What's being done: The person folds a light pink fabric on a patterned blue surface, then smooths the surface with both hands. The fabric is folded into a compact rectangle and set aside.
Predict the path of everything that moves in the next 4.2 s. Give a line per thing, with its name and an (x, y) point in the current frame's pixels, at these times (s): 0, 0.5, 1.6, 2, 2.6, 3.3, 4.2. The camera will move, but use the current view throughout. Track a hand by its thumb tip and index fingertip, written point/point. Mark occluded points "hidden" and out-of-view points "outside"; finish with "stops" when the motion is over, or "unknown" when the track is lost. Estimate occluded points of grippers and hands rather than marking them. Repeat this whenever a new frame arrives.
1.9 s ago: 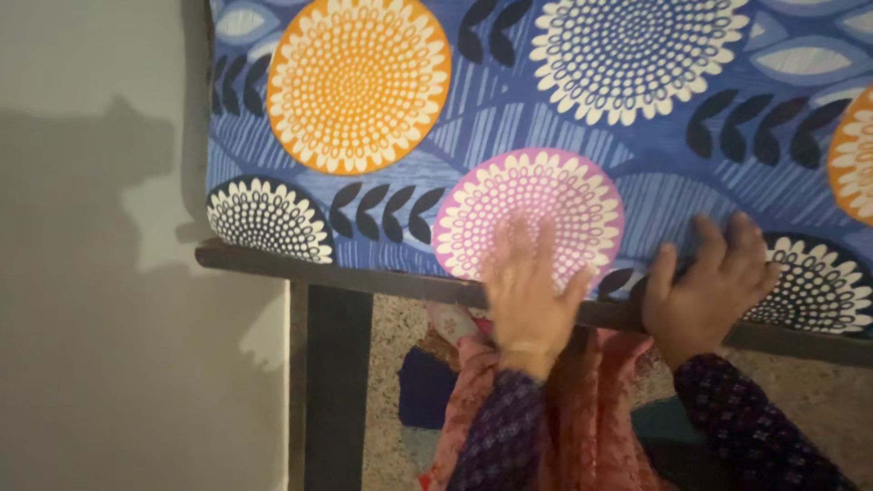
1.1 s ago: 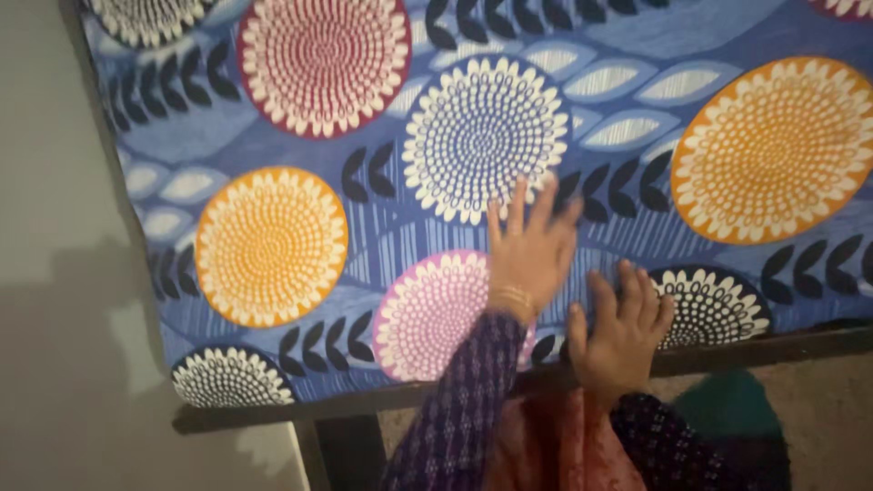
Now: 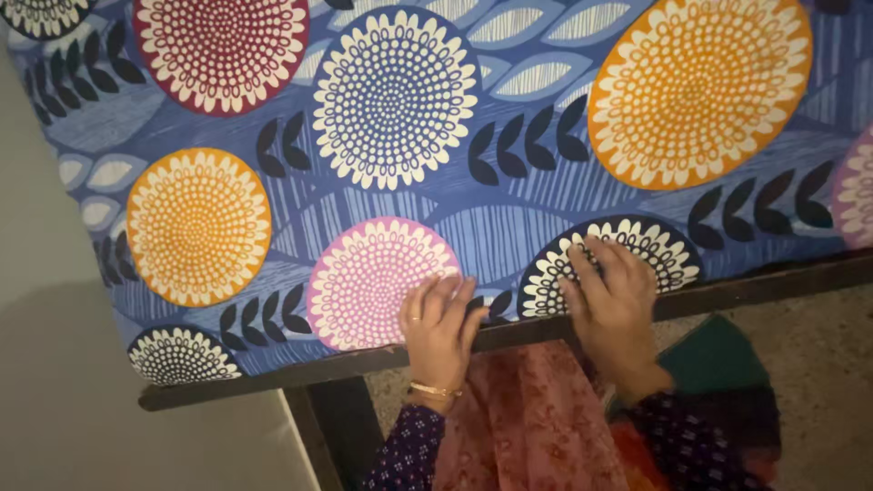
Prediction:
blue floral bedsheet: (457, 164) (458, 170) (403, 183) (355, 200) (331, 222) (290, 249) (258, 262)
left hand: (483, 311)/(470, 284) (472, 327)/(467, 321) (378, 335)/(367, 315) (315, 347)/(314, 331) (299, 371)/(284, 349) (233, 402)/(234, 386) (174, 384)/(170, 371)
right hand: (567, 282)/(573, 253) (581, 285)/(584, 278) (438, 339)/(427, 314) (401, 339)/(390, 325) (370, 356)/(366, 336) (322, 383)/(312, 372) (258, 372)/(241, 363)

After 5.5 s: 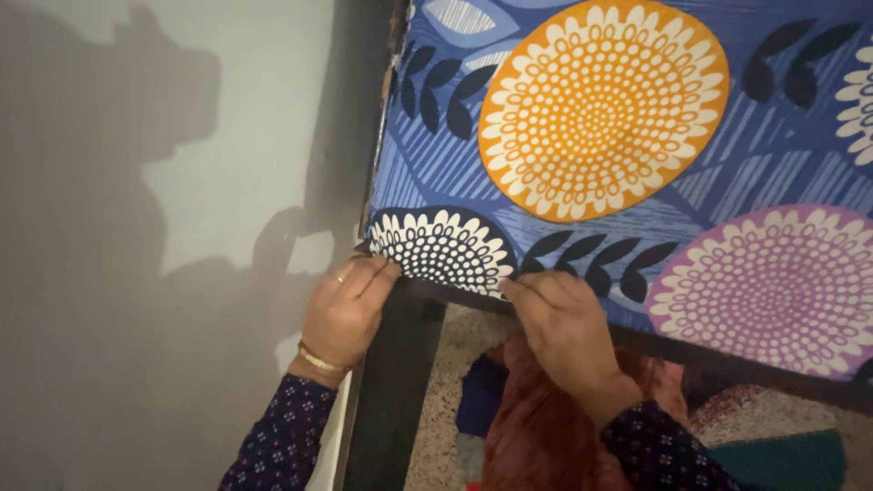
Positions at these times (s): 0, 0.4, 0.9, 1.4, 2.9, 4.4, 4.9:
blue floral bedsheet: (634, 164) (648, 163) (670, 160) (720, 180) (789, 202) (854, 195) outside
left hand: (380, 279)/(395, 263) (466, 330)/(484, 289) (492, 327)/(494, 281) (617, 352)/(631, 313) (695, 367)/(716, 327) (836, 411)/(872, 363) outside
right hand: (520, 307)/(507, 282) (554, 337)/(563, 304) (537, 335)/(546, 291) (641, 370)/(648, 323) (745, 388)/(748, 350) (849, 417)/outside outside

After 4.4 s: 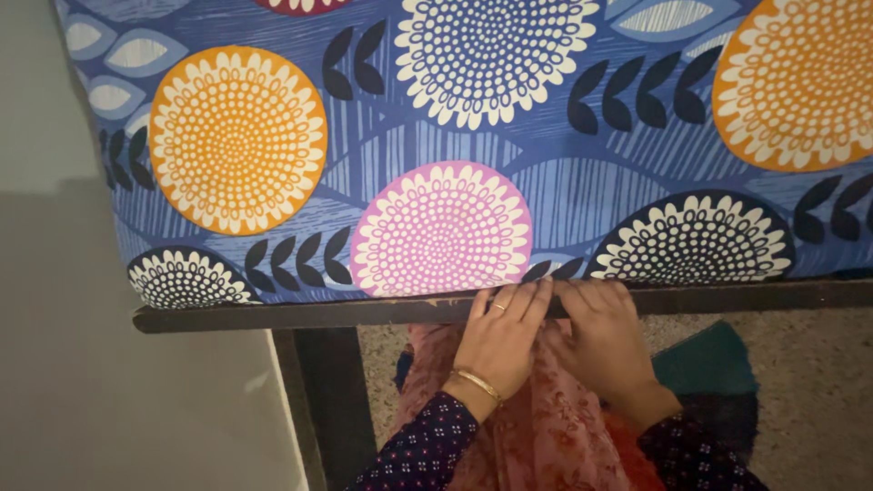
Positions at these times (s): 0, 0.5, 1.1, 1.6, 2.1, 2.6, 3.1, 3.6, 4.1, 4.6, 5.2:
blue floral bedsheet: (484, 143) (503, 144) (516, 125) (528, 126) (524, 113) (510, 120) (504, 112) (540, 92) (602, 96) (672, 84) (695, 76)
left hand: (536, 323)/(545, 275) (580, 318)/(598, 276) (593, 314)/(595, 284) (638, 349)/(655, 279) (622, 282)/(621, 285) (577, 341)/(588, 310) (669, 302)/(694, 266) (678, 291)/(666, 273) (694, 316)/(681, 269) (785, 166)/(774, 99) (780, 303)/(802, 262)
right hand: (549, 325)/(556, 283) (609, 312)/(622, 281) (600, 327)/(611, 288) (677, 321)/(692, 277) (654, 297)/(654, 285) (658, 315)/(671, 285) (741, 315)/(758, 278) (718, 304)/(722, 287) (721, 325)/(735, 271) (862, 174)/outside (831, 313)/(852, 263)

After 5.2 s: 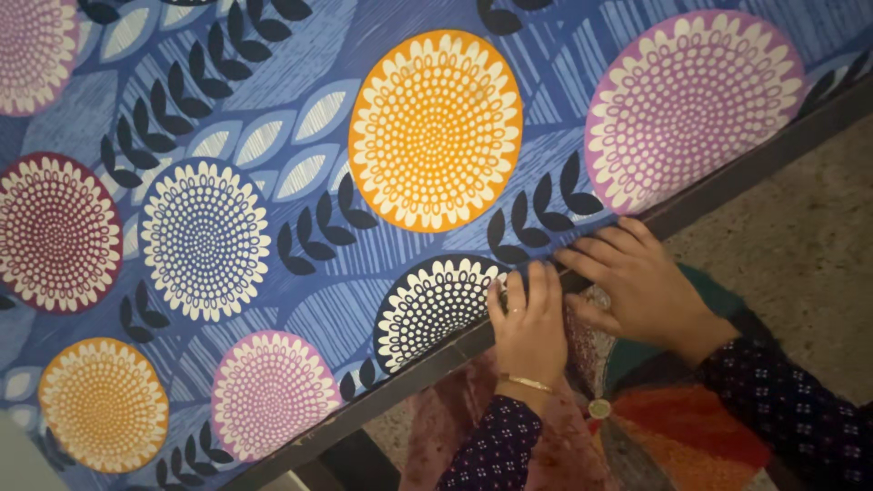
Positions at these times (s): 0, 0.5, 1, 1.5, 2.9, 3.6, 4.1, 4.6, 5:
blue floral bedsheet: (355, 191) (356, 184) (359, 176) (365, 145) (443, 165) (450, 158) (460, 143) (484, 66) (476, 54)
left hand: (555, 301)/(547, 262) (561, 274)/(557, 262) (558, 282)/(557, 266) (506, 39)/outside (668, 258)/(630, 212) (649, 244)/(624, 203) (651, 254)/(621, 222) (644, 105)/(630, 99) outside
right hand: (572, 303)/(562, 253) (568, 277)/(576, 267) (569, 275)/(574, 256) (512, 38)/outside (677, 253)/(653, 199) (672, 242)/(650, 206) (674, 242)/(648, 208) (726, 78)/(717, 23) outside

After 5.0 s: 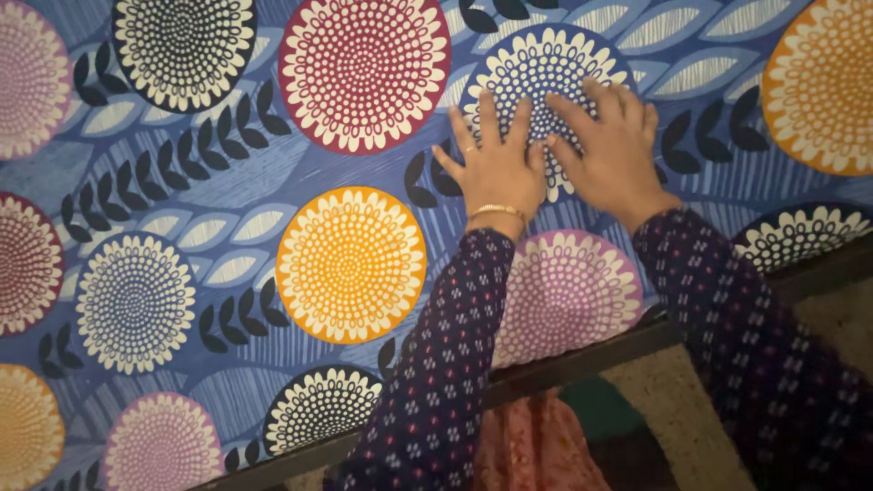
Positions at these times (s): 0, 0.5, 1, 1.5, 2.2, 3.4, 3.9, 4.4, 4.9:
blue floral bedsheet: (402, 205) (430, 206) (484, 215) (505, 218) (506, 208) (522, 164) (558, 178) (599, 198) (599, 192)
left hand: (540, 145)/(525, 99) (584, 251)/(574, 210) (643, 339)/(625, 298) (644, 356)/(626, 314) (642, 330)/(631, 312) (658, 106)/(645, 67) (698, 204)/(686, 168) (751, 292)/(732, 258) (734, 305)/(718, 271)
right hand: (551, 145)/(552, 101) (592, 244)/(586, 206) (647, 328)/(637, 292) (671, 360)/(656, 314) (670, 346)/(649, 314) (672, 101)/(672, 54) (716, 209)/(705, 176) (772, 301)/(751, 267) (779, 312)/(755, 269)

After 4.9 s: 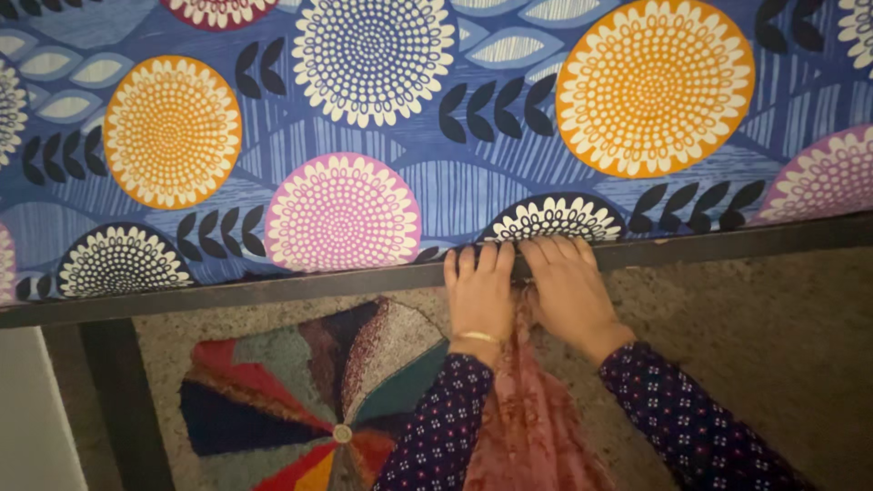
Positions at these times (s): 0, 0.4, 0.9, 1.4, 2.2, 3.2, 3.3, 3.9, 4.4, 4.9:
blue floral bedsheet: (416, 136) (415, 141) (423, 112) (451, 84) (478, 84) (519, 86) (513, 86) (513, 67) (472, 30) (414, 45)
left hand: (510, 277)/(506, 243) (503, 261)/(505, 261) (509, 233)/(501, 204) (580, 27)/outside (595, 32)/outside (654, 247)/(641, 222) (658, 254)/(648, 230) (672, 236)/(646, 243) (718, 81)/(688, 41) (372, 229)/(310, 249)
right hand: (533, 287)/(524, 243) (531, 283)/(525, 258) (563, 218)/(564, 190) (611, 24)/outside (611, 28)/outside (668, 256)/(662, 218) (669, 265)/(665, 225) (676, 257)/(667, 237) (737, 93)/(738, 73) (615, 89)/(650, 34)

